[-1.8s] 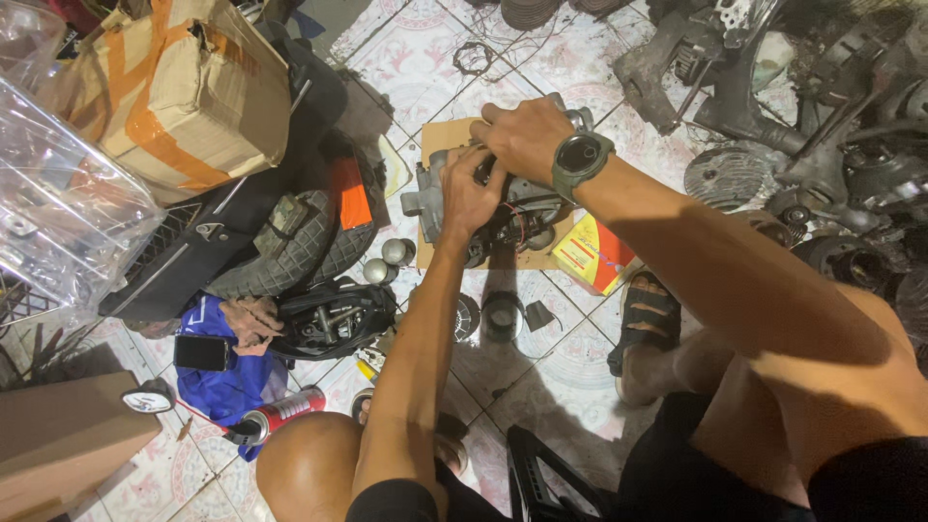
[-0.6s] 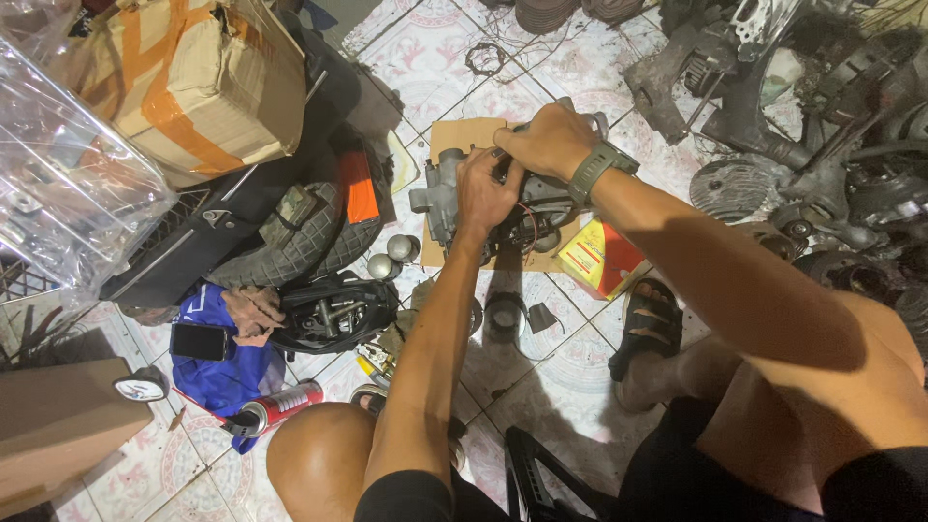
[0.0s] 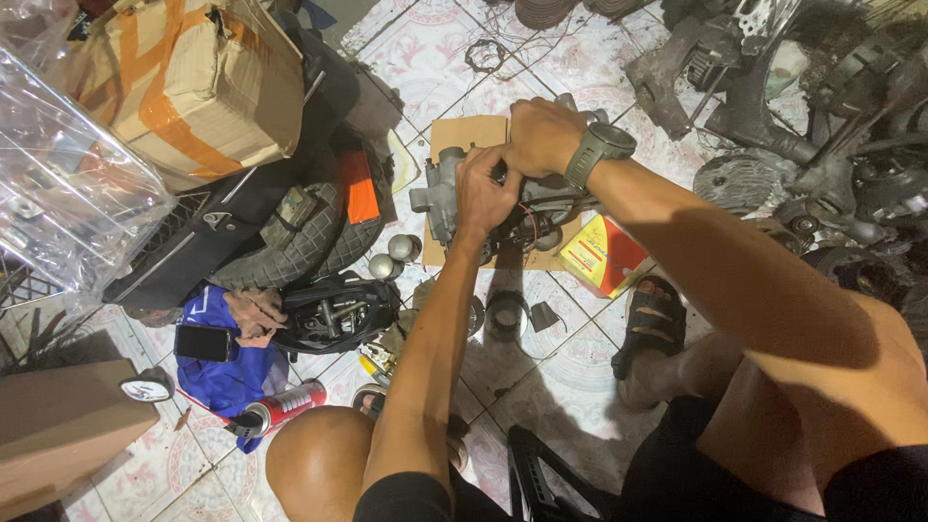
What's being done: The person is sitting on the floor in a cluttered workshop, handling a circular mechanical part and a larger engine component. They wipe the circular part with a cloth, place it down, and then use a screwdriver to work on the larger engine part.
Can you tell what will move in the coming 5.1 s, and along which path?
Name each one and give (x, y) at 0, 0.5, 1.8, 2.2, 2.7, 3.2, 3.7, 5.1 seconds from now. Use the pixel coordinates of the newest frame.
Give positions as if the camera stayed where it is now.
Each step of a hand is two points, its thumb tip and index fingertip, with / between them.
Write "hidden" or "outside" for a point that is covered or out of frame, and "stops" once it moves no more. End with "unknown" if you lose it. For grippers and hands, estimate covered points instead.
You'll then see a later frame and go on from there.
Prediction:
right hand: (509, 152)/(525, 134) (515, 155)/(509, 139) (499, 157)/(542, 152) (527, 163)/(519, 135) (515, 158)/(506, 155) (512, 156)/(550, 147) (524, 166)/(523, 135) (525, 163)/(527, 166)

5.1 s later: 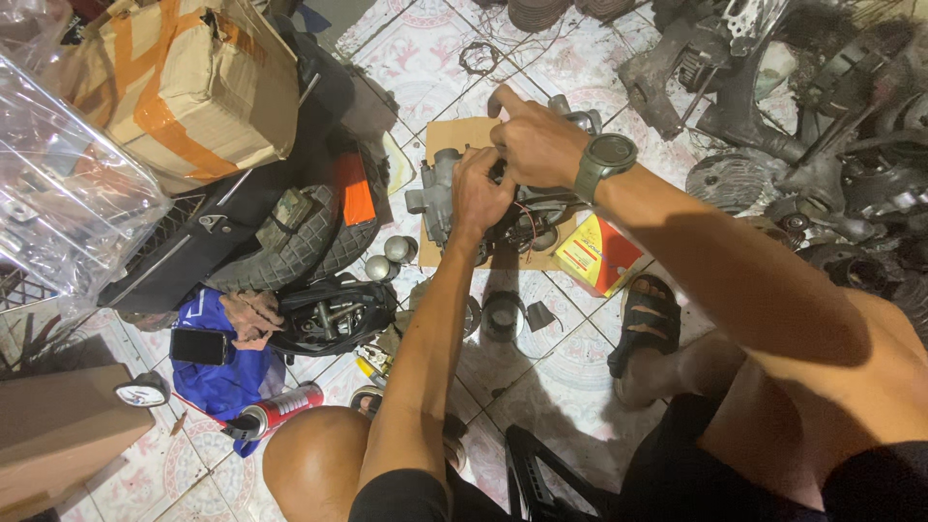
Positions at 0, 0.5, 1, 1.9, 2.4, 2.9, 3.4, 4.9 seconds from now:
metal T-handle driver: (500, 151) (515, 127) (498, 150) (502, 128) (497, 151) (499, 154) (508, 139) (513, 133)
right hand: (518, 162)/(519, 164) (513, 160)/(532, 142) (513, 158)/(503, 145) (519, 165)/(514, 136) (513, 153)/(500, 144) (506, 152)/(503, 155) (489, 140)/(529, 114) (499, 147)/(542, 131)

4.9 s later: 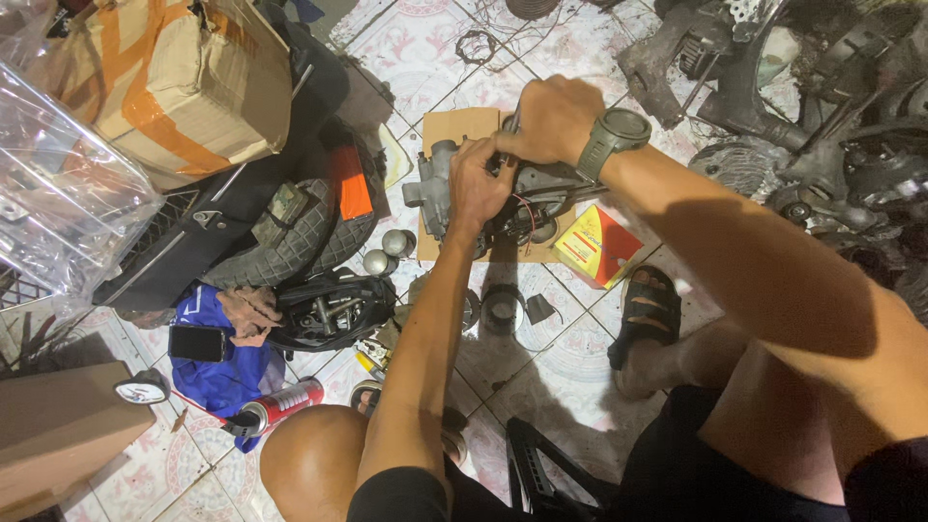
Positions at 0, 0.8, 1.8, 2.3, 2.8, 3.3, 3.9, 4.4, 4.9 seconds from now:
metal T-handle driver: (510, 126) (496, 144) (512, 126) (509, 130) (495, 120) (497, 150) (503, 117) (497, 146) (499, 153)
right hand: (496, 141)/(540, 123) (512, 141)/(502, 137) (492, 138)/(543, 138) (495, 155)/(535, 151) (517, 148)/(507, 128) (512, 156)/(516, 159) (521, 152)/(519, 135) (515, 147)/(503, 139) (498, 146)/(502, 147)

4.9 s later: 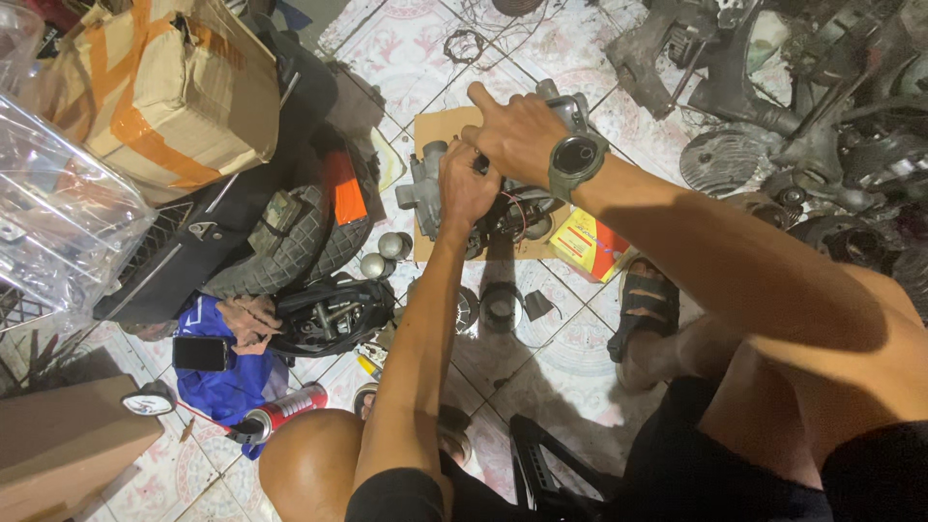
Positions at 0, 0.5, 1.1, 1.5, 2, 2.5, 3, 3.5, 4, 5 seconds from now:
metal T-handle driver: (483, 148) (498, 119) (494, 120) (494, 116) (480, 117) (478, 136) (495, 120) (485, 111) (479, 131) (497, 118)
left hand: (499, 158)/(489, 171) (501, 154)/(500, 145) (499, 158)/(499, 158) (498, 162)/(501, 153) (502, 157)/(501, 147) (501, 153)/(501, 149) (501, 152)/(502, 151) (498, 161)/(501, 149) (499, 158)/(499, 159) (502, 154)/(502, 159)
right hand: (482, 141)/(486, 142) (472, 132)/(531, 131) (476, 144)/(507, 157) (473, 149)/(508, 146) (507, 146)/(497, 132) (489, 123)/(496, 100) (468, 125)/(523, 138) (507, 144)/(498, 131) (501, 141)/(489, 132) (482, 128)/(523, 143)

